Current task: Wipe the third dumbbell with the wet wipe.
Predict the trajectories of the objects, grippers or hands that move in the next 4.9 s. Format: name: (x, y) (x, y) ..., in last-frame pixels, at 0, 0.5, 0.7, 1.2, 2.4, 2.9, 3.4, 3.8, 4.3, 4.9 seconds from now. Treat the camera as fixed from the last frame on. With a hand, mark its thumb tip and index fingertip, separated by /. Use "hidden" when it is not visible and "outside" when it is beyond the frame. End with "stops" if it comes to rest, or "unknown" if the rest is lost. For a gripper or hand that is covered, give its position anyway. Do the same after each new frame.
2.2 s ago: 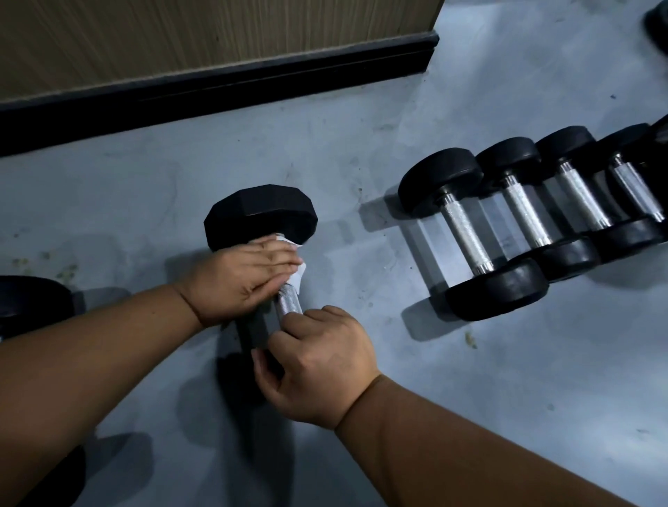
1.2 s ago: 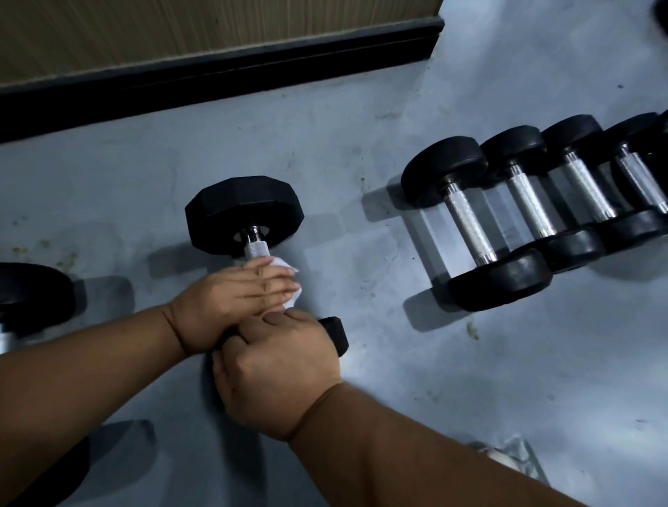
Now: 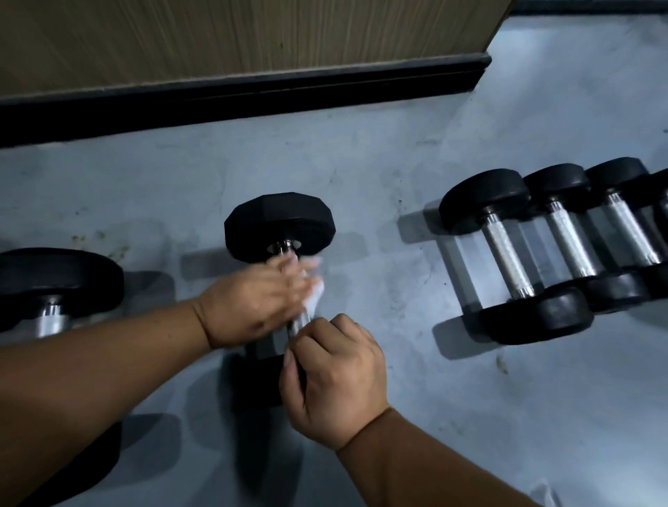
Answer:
white wet wipe: (310, 290) (315, 302) (307, 295) (307, 311) (277, 293) (277, 269) (287, 300) (284, 299) (279, 300) (258, 283)
black dumbbell with faceted heads: (293, 301) (295, 298) (293, 294) (293, 294) (294, 297) (293, 299) (288, 296) (291, 294) (285, 297) (265, 304)
left hand: (301, 308)/(318, 294) (298, 324)/(316, 311) (293, 328)/(315, 314) (261, 337)/(306, 310) (295, 314)/(287, 332) (289, 314)/(287, 335) (282, 310)/(276, 329) (286, 312)/(281, 330) (274, 315)/(272, 331) (224, 332)/(232, 354)
right hand: (295, 344)/(302, 360) (297, 343)/(299, 356) (294, 338)/(298, 348) (319, 321)/(291, 288) (317, 300)/(273, 273) (302, 283)/(267, 276) (314, 320)/(286, 331) (322, 314)/(290, 330) (321, 296)/(282, 318) (297, 309)/(251, 311)

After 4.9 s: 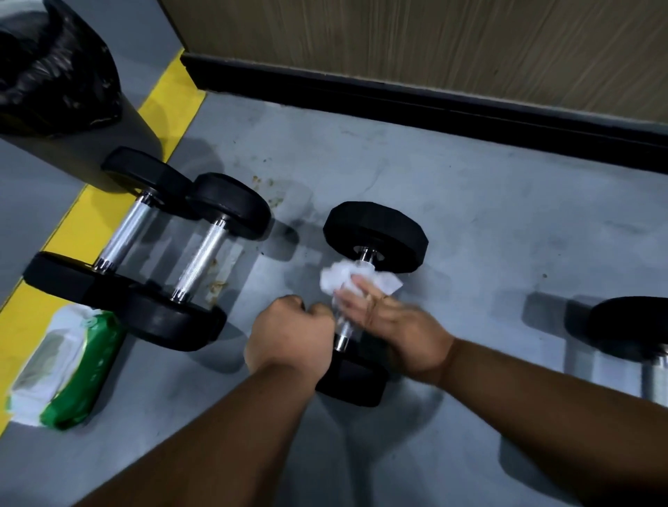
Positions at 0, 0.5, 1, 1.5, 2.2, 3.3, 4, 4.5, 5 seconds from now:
white wet wipe: (357, 280) (355, 300) (353, 274) (356, 281) (354, 267) (344, 302) (326, 277) (323, 295) (319, 280)
black dumbbell with faceted heads: (353, 302) (350, 300) (349, 300) (348, 301) (350, 299) (347, 298) (323, 289) stops
left hand: (311, 305)/(308, 325) (310, 300)/(308, 324) (336, 304)/(321, 312) (336, 306)/(326, 318) (335, 304)/(327, 321) (328, 300)/(321, 315) (281, 286)/(273, 315) (318, 296)/(305, 308) (320, 295)/(306, 309)
right hand: (376, 321)/(339, 300) (368, 318)/(330, 314) (388, 296)/(343, 282) (367, 316)/(338, 301) (392, 292)/(344, 272) (354, 331)/(326, 322) (349, 307)/(307, 294) (336, 322)/(308, 309) (348, 298)/(312, 293)

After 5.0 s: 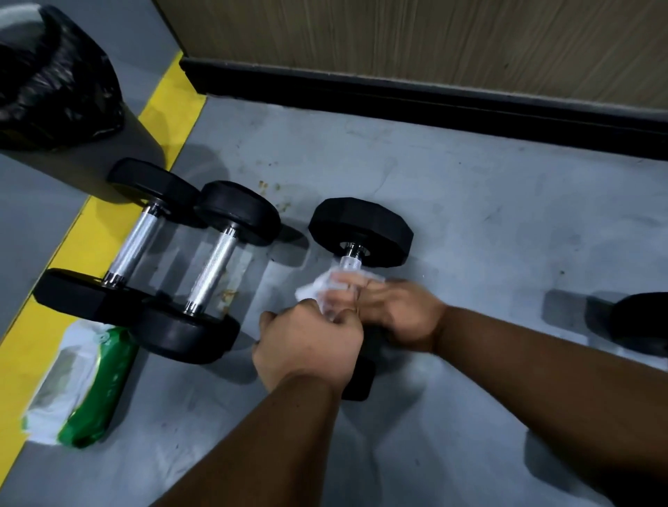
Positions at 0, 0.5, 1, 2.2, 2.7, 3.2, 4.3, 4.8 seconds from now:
white wet wipe: (334, 286) (343, 262) (343, 272) (318, 261) (316, 269) (315, 296) (293, 272) (303, 256)
black dumbbell with faceted heads: (339, 296) (341, 295) (339, 295) (309, 289) (314, 286) (313, 285) (294, 283) (291, 284)
left hand: (338, 303)/(323, 317) (336, 305)/(323, 323) (336, 305)/(320, 323) (277, 289)/(267, 315) (321, 305)/(303, 312) (321, 307)/(303, 309) (292, 294)/(276, 308) (289, 292)/(274, 309)
right hand: (364, 304)/(328, 300) (382, 297)/(337, 273) (371, 302)/(330, 286) (352, 286)/(307, 261) (333, 310)/(300, 287) (325, 343)/(297, 324) (329, 291)/(287, 272) (330, 280)/(294, 264)

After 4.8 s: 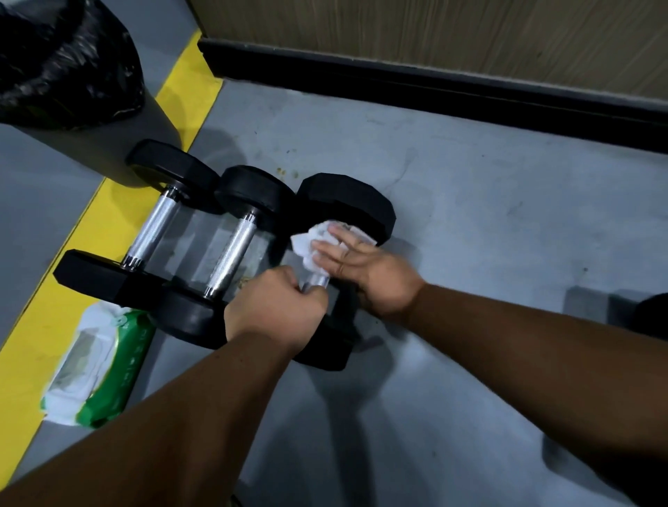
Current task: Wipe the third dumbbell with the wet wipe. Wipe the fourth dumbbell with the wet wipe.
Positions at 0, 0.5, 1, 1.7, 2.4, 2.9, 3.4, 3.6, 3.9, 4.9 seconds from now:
white wet wipe: (325, 245) (318, 270) outside outside outside outside outside outside outside outside
black dumbbell with faceted heads: (318, 272) (319, 272) (321, 303) (422, 327) (422, 327) hidden hidden hidden hidden hidden
black dumbbell with round heads: (652, 317) (652, 317) (652, 317) outside outside outside outside stops
left hand: (313, 280)/(297, 296) (314, 281)/(297, 297) (357, 310)/(340, 289) outside outside outside outside outside outside outside
right hand: (352, 269)/(315, 252) (347, 284)/(325, 284) outside outside outside outside outside stops

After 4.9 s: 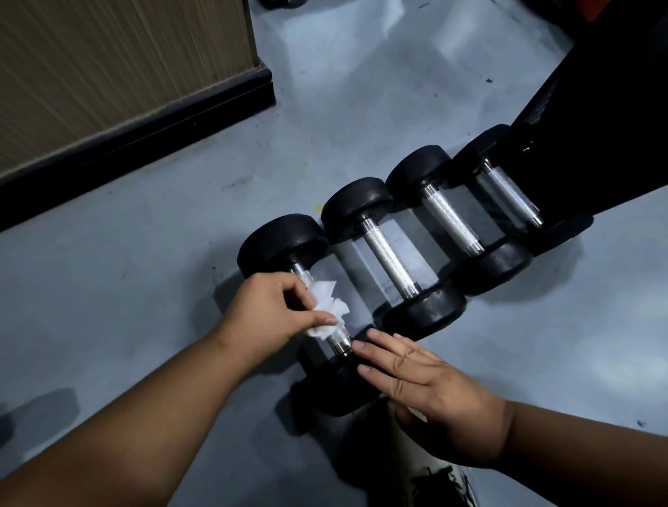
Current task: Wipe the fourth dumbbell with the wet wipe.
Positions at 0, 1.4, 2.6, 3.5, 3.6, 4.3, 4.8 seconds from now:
white wet wipe: (327, 309) (351, 314) (346, 311) (320, 273) (319, 270) (326, 283) (314, 272)
left hand: (337, 314)/(310, 308) (322, 351)/(347, 329) (280, 351)/(342, 315) (266, 340)/(325, 284) (283, 349)/(331, 296) (273, 341)/(328, 296) (277, 334)/(323, 290)

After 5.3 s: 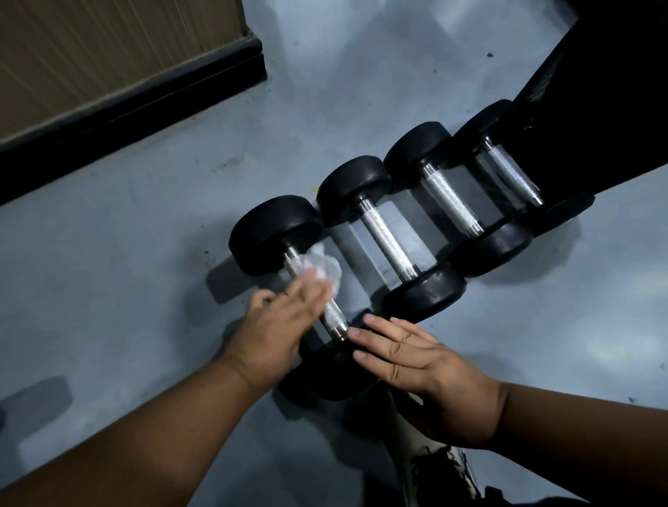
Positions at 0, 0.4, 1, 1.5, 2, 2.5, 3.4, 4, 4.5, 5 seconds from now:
white wet wipe: (318, 272) (316, 266) (342, 300) (310, 258) (309, 258) (308, 258) (312, 272) (331, 303) (306, 270) (304, 269)
left hand: (289, 337)/(334, 294) (291, 331)/(331, 290) (300, 333)/(344, 313) (278, 307)/(319, 276) (277, 310)/(317, 277) (289, 325)/(329, 292) (292, 326)/(328, 297) (295, 329)/(333, 314) (275, 310)/(315, 285) (283, 318)/(316, 291)
right hand: (390, 379)/(356, 345) (391, 370)/(356, 343) (383, 369)/(350, 348) (383, 368)/(350, 350) (383, 368)/(347, 354) (379, 367)/(344, 352) (372, 366)/(339, 349) (364, 372)/(333, 361) (363, 379)/(332, 365) (365, 379)/(332, 365)

